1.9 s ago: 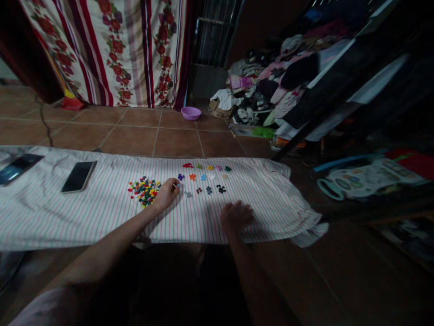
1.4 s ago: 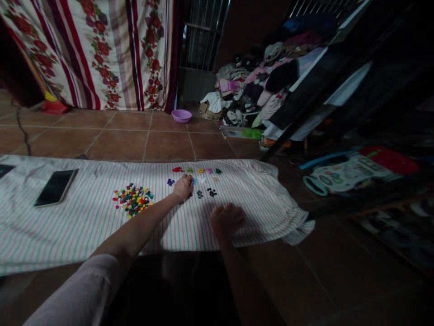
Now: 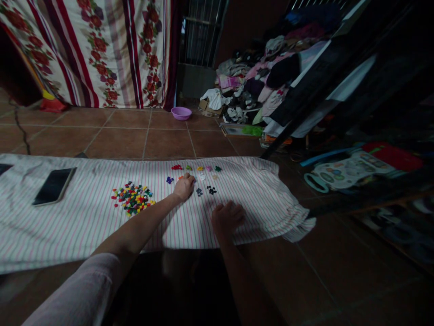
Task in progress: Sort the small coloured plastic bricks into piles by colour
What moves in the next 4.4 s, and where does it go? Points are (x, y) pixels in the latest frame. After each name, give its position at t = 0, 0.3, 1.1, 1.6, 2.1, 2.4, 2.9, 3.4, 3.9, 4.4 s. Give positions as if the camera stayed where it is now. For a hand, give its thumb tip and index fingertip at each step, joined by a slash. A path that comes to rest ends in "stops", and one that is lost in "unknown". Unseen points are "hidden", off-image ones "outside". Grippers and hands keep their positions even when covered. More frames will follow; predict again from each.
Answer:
small dark plastic brick: hidden hidden hidden hidden hidden hidden (142, 211) (177, 198) (189, 190) (189, 191)
left hand: (192, 183)/(195, 183) (181, 198)/(184, 199) (139, 214)/(141, 206) (140, 213)/(140, 208) (137, 214)/(140, 207) (140, 213)/(141, 208) (142, 214)/(143, 212) (174, 202)/(178, 200) (186, 190)/(189, 189) (187, 190)/(190, 191)

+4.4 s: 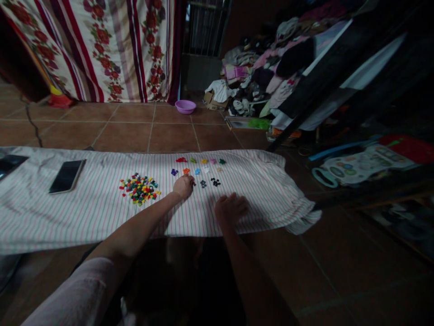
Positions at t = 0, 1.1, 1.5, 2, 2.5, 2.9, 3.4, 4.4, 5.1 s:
small brown plastic brick: hidden hidden hidden hidden (144, 192) (149, 187) (151, 185) (197, 186) (196, 186)
left hand: (191, 182)/(194, 183) (122, 200)/(115, 189) (124, 199)/(118, 188) (125, 198)/(119, 189) stops
right hand: (227, 198)/(235, 194) (207, 199)/(210, 189) (150, 196)/(148, 189) (141, 196)/(139, 193) (144, 194)/(141, 193) (149, 190)/(146, 188) (152, 186)/(150, 186) (198, 190)/(197, 187) (198, 189)/(196, 186)

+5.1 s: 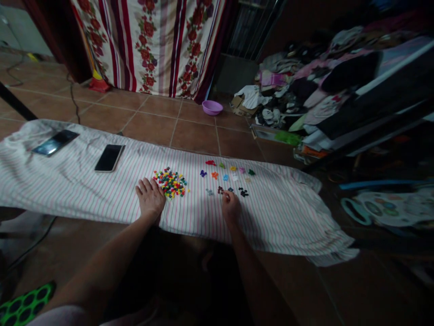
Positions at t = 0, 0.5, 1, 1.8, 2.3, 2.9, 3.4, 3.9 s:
small brown plastic brick: hidden hidden hidden hidden hidden (182, 190) (221, 195) (222, 192)

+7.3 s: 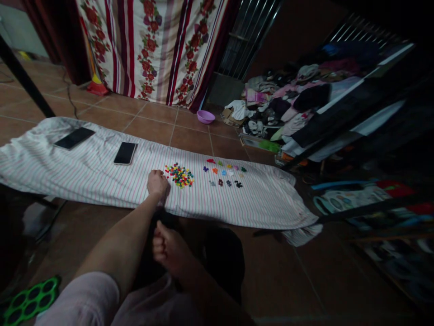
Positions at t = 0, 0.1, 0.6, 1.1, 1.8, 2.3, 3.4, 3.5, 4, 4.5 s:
small yellow plastic brick: hidden hidden (182, 185) (186, 186) (223, 171) (233, 165) (231, 166) (231, 166) (231, 166) hidden

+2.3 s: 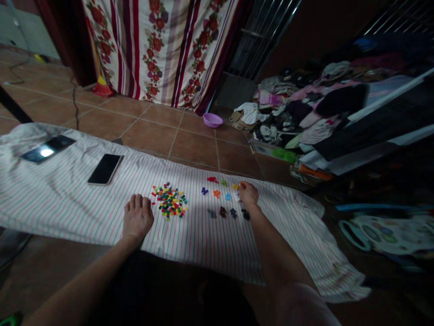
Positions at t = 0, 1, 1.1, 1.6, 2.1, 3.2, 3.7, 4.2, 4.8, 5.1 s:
right hand: (242, 186)/(239, 184) (240, 189)/(234, 183) (240, 189)/(234, 184) (240, 190)/(236, 189) (234, 195)/(232, 192) (235, 199)/(233, 195) (238, 198)/(234, 193) (251, 202)/(245, 197) (241, 212)/(240, 212) (244, 217)/(241, 218)

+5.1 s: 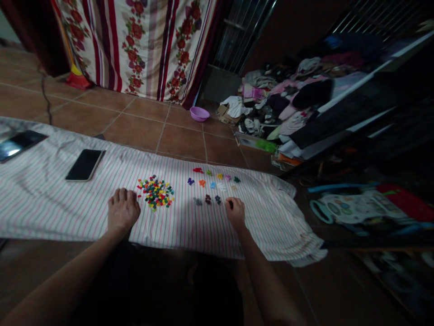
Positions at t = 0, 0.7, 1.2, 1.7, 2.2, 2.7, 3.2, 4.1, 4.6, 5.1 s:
right hand: (227, 202)/(225, 203) (224, 199)/(221, 199) (216, 202)/(213, 202) (219, 203)/(214, 200) (205, 199)/(200, 195) (206, 208)/(200, 202) (205, 205)/(200, 201) (193, 214)/(187, 201) (192, 214)/(187, 204) (193, 215)/(187, 204)

